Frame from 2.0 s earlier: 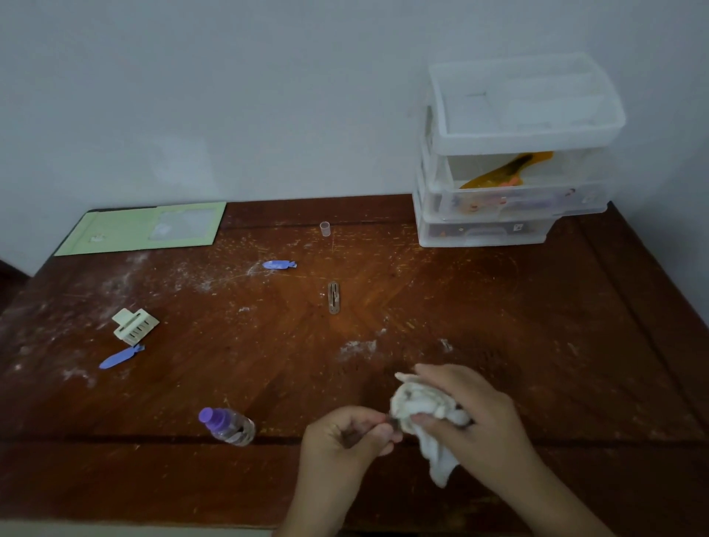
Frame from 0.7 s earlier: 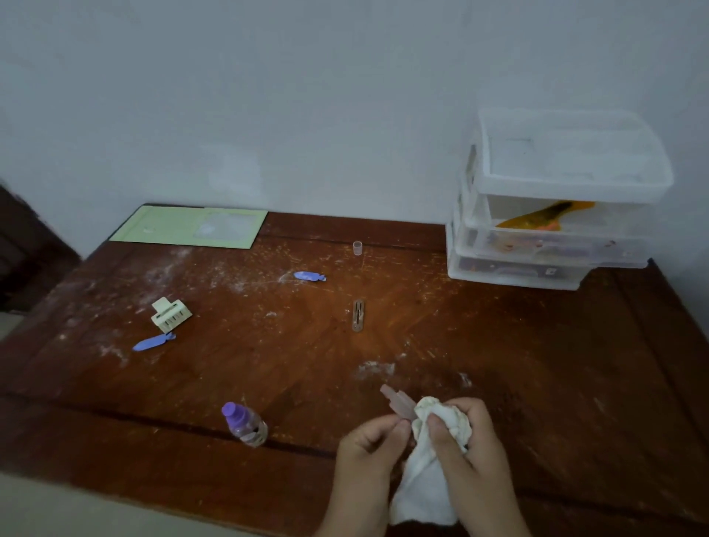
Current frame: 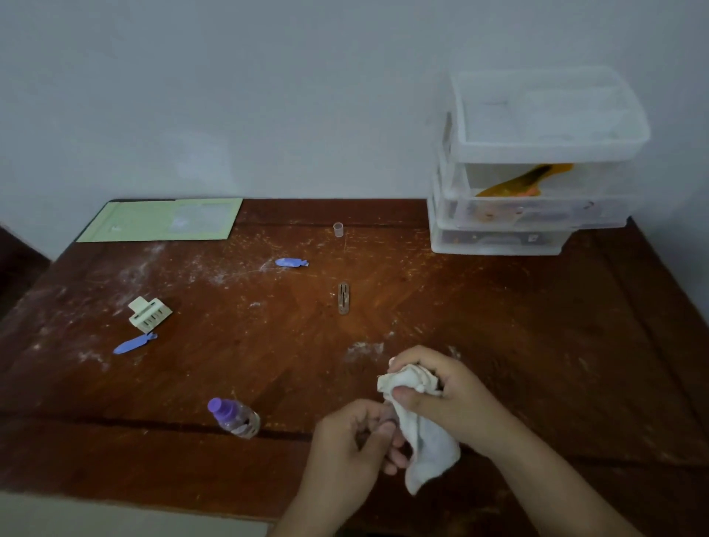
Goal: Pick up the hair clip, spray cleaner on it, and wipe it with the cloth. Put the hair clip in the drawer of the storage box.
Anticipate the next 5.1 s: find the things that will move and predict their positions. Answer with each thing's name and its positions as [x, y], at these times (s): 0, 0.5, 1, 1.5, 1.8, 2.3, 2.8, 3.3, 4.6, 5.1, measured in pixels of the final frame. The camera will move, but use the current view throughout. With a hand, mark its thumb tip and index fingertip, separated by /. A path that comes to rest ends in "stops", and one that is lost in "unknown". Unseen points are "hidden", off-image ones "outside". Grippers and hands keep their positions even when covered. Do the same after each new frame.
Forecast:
white cloth: [421, 426] [467, 375] [454, 392] hidden hidden hidden [475, 397] stops
pale pink hair clip: [389, 414] [434, 404] [402, 355] [511, 183] [532, 181] hidden hidden hidden hidden hidden
blue hair clip: [134, 343] [134, 343] [134, 343] [134, 343] [134, 343] [134, 343] [134, 343] [141, 340] [169, 435] [168, 443]
spray bottle with purple top: [234, 417] [234, 417] [234, 417] [234, 417] [234, 417] [234, 417] [234, 417] [225, 386] [187, 452] [183, 455]
left hand: [385, 418]/[403, 429] [413, 411]/[426, 425] [393, 364]/[405, 376] [502, 181]/[509, 180] [538, 175]/[529, 180] [508, 174]/[512, 164] [197, 297]/[203, 282] [133, 345]/[134, 335] [155, 423]/[147, 416] [151, 424]/[145, 421]
right hand: [384, 387]/[383, 376] [480, 334]/[486, 329] [439, 397]/[443, 346] [558, 197]/[575, 192] [551, 198]/[556, 213] [547, 203]/[557, 205] [207, 396]/[224, 347] [195, 391]/[228, 344] [169, 448]/[194, 395] [157, 468]/[180, 406]

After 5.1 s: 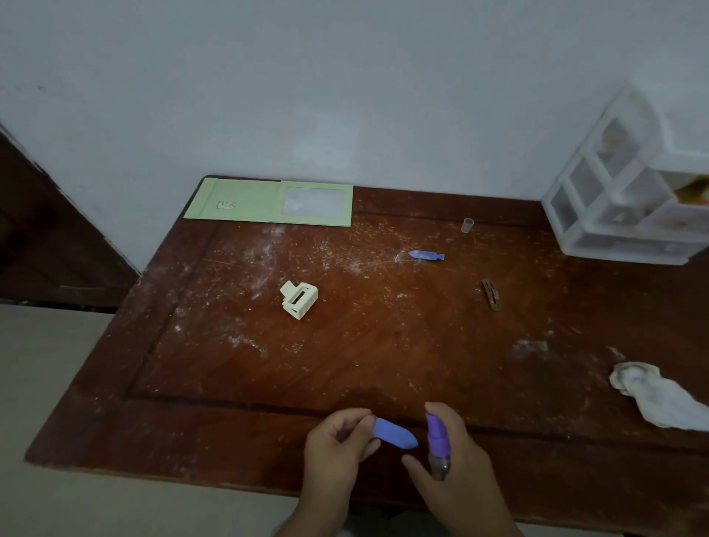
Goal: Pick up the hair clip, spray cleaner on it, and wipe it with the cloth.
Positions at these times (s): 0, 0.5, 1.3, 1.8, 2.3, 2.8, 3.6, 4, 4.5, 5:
white cloth: [658, 396] [658, 396] [658, 396] [658, 396] [658, 396] [637, 391] [651, 421] [706, 416] [696, 446] outside
blue hair clip: [392, 434] [392, 437] [407, 433] [395, 410] [406, 352] [615, 367] [669, 397] [694, 411] outside [702, 419]
spray bottle with purple top: [439, 447] [440, 455] [430, 443] [461, 407] [458, 390] stops
left hand: [369, 415]/[375, 411] [367, 420]/[372, 408] [382, 423]/[389, 423] [376, 427]/[379, 421] [372, 361]/[380, 356] [536, 377]/[550, 371] [611, 413]/[647, 411] [600, 425]/[640, 416] [627, 427]/[699, 429] [606, 438]/[660, 434]
right hand: [396, 460]/[418, 397] [403, 463]/[405, 397] [405, 441]/[411, 395] [425, 414]/[451, 367] [423, 397]/[454, 353] [616, 399]/[641, 377] [632, 417]/[605, 387] [683, 393]/[671, 379] [638, 410]/[646, 403] outside/[685, 386]

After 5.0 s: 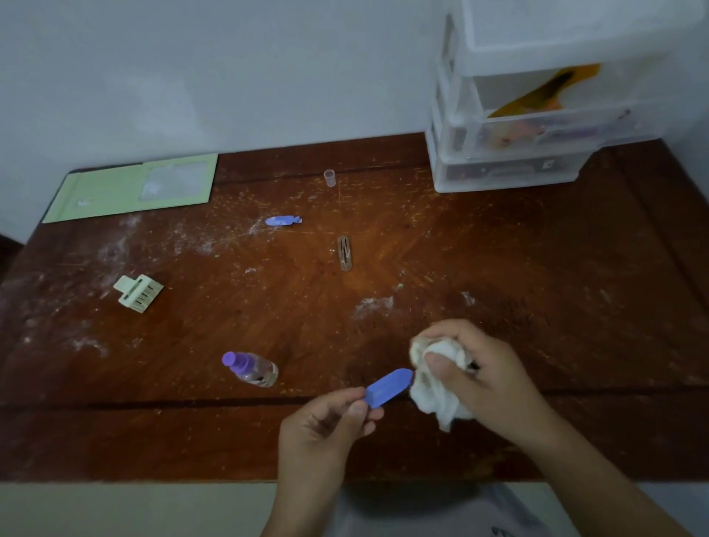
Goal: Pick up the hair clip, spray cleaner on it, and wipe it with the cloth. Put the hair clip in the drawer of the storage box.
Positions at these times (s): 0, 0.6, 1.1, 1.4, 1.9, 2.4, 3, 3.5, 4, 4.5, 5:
white cloth: [441, 382] [447, 439] [431, 425] [429, 434] [465, 433] [416, 393] [407, 390] [498, 348] stops
blue hair clip: [388, 387] [392, 425] [392, 406] [397, 416] [398, 401] [338, 352] [378, 394] [404, 364] [422, 241] [567, 85] [551, 113]
left hand: [361, 405]/[381, 401] [375, 410]/[402, 431] [394, 409]/[403, 397] [390, 418]/[404, 418] [370, 406]/[377, 401] [342, 346]/[362, 357] [379, 393]/[396, 409] [391, 354]/[400, 385] [410, 247]/[427, 266] [562, 72]/[548, 98] [472, 95]/[471, 90]
right hand: [424, 358]/[415, 346] [420, 426]/[409, 423] [401, 389]/[383, 356] [399, 393]/[390, 381] [421, 396]/[409, 379] [403, 352]/[398, 322] [359, 354]/[356, 348] [492, 288]/[495, 292] [508, 270]/[503, 245] [579, 102]/[586, 115] [569, 114]/[581, 113]

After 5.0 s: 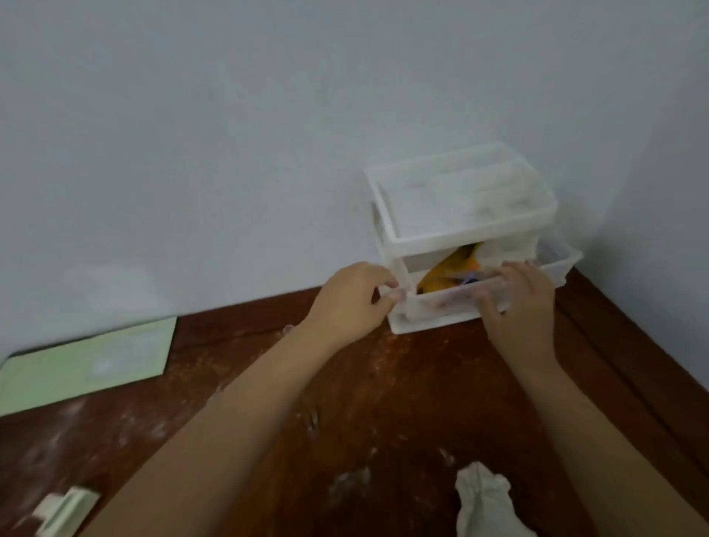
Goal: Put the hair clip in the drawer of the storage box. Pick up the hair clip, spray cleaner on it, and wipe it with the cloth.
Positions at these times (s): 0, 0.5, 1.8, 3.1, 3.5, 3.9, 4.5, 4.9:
cream claw hair clip: [67, 513] [67, 513] outside outside outside outside outside outside
left hand: [400, 286]/[399, 276] outside/[52, 513] outside outside outside outside outside outside
right hand: [484, 284]/[495, 277] outside outside outside outside outside outside outside

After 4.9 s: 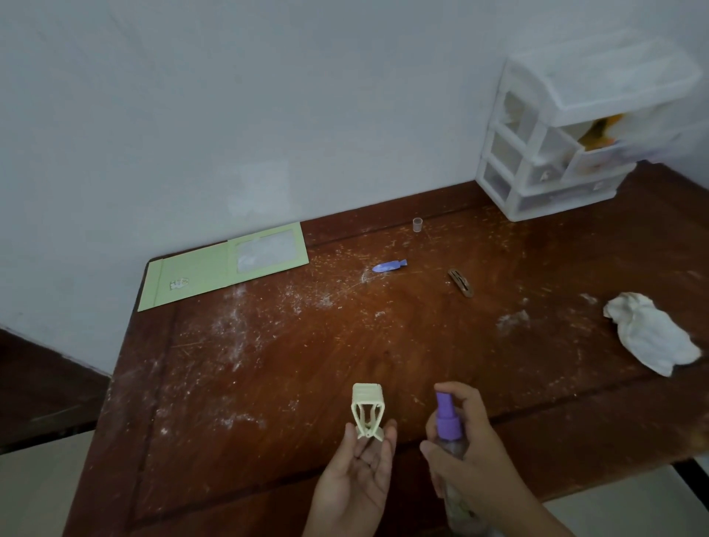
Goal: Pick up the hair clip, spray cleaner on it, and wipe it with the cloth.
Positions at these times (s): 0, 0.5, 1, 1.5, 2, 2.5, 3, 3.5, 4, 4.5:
white cloth: [651, 332] [651, 332] [651, 332] [630, 310] [679, 292] [691, 319] outside outside outside outside
cream claw hair clip: [368, 410] [366, 410] [377, 401] [473, 303] [602, 317] [655, 334] [660, 318] [686, 308] [663, 325] outside
spray bottle with purple top: [454, 456] [434, 439] [460, 387] stops
left hand: [384, 428]/[398, 427] [362, 416]/[384, 425] [380, 414]/[381, 404] [468, 322]/[465, 304] [617, 323]/[616, 312] [687, 338]/[662, 321] [692, 344]/[683, 328] [678, 309]/[708, 292] [637, 319]/[670, 316] [697, 327]/[675, 300]
right hand: [420, 451]/[422, 400] [403, 450]/[408, 416] [440, 385]/[440, 362] [609, 318]/[638, 297] [635, 309]/[599, 279] [667, 325]/[593, 323] [702, 347]/[683, 326] outside/[705, 264] outside/[701, 248] outside/[704, 265]

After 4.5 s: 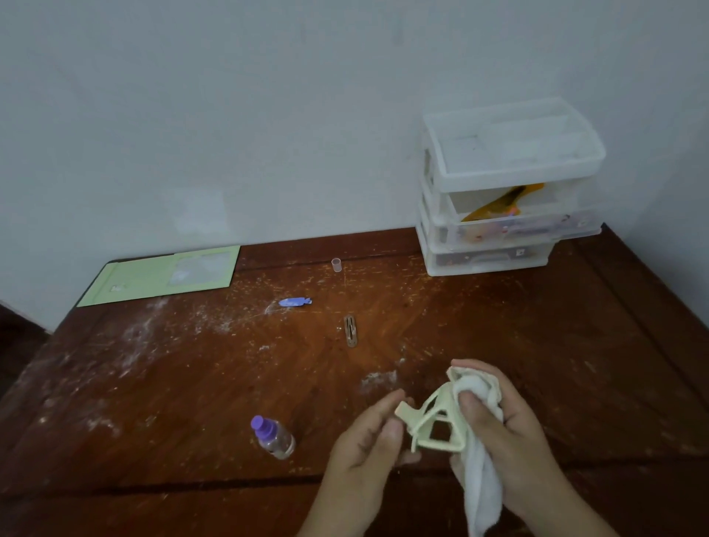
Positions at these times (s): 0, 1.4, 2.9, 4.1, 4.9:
white cloth: [481, 448] [440, 427] [451, 407] hidden [482, 366]
cream claw hair clip: [434, 420] [407, 404] [376, 366] [584, 195] [540, 199]
left hand: [415, 433]/[420, 399] [394, 398]/[409, 408] [368, 377]/[382, 371] [563, 202]/[558, 199] [488, 214]/[479, 204]
right hand: [443, 397]/[442, 369] [428, 441]/[409, 387] [434, 424]/[431, 418] [575, 214]/[584, 215] [551, 192]/[550, 201]

